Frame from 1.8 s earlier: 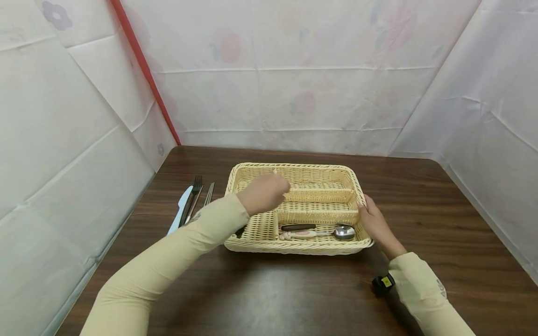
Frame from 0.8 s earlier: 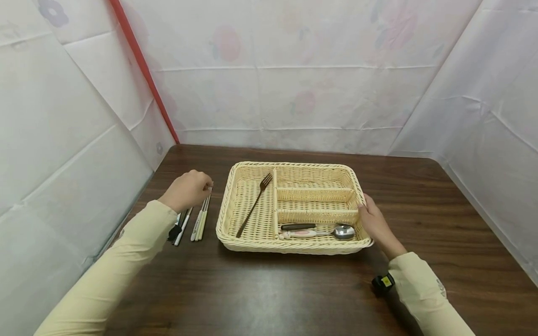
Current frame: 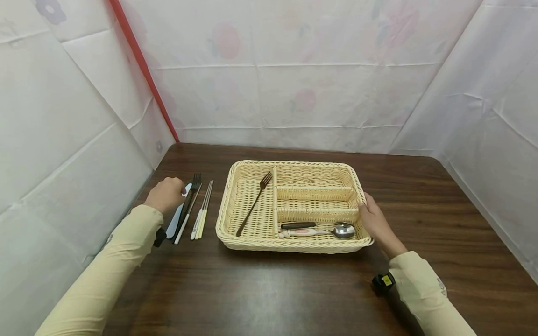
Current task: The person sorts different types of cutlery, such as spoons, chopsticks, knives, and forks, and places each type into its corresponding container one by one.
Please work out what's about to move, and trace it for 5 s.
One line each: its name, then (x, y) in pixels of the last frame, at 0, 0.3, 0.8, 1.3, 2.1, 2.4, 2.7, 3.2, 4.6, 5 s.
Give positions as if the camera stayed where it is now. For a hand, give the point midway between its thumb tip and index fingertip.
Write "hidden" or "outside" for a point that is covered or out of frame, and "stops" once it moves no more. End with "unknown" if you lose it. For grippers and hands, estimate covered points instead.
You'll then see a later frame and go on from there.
light blue plastic knife: (177, 213) (177, 213) (179, 211) (178, 212) (177, 207) (176, 203) (178, 199) (188, 187) (230, 166) (246, 166)
left hand: (175, 196) (168, 201) (168, 206) (170, 204) (171, 206) (170, 205) (171, 201) (181, 191) (215, 172) (231, 171)

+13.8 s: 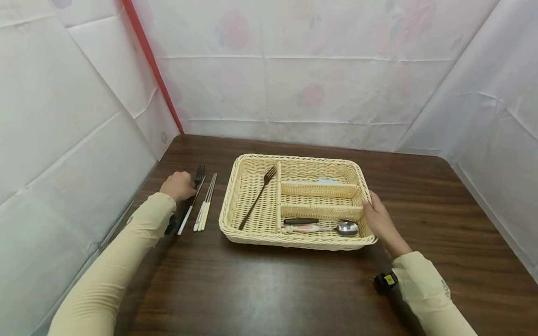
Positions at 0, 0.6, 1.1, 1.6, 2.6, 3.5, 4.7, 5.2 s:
large dark metal fork: (189, 199) (189, 198) (190, 193) (196, 184) (230, 179) (256, 188) (255, 195) (255, 196)
left hand: (183, 191) (183, 192) (185, 187) (191, 180) (224, 171) (255, 180) (251, 188) (255, 181)

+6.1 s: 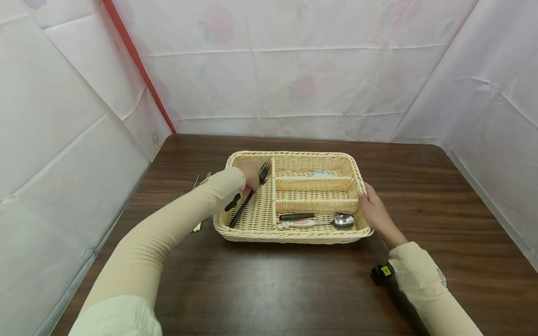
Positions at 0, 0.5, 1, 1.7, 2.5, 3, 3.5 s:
white-handled metal chopstick: (169, 225) (169, 225) (169, 225) (169, 225) (173, 213) (171, 203) (185, 172)
left hand: (247, 181) (246, 180) (206, 168) (177, 201) (177, 201) (179, 191) (195, 164)

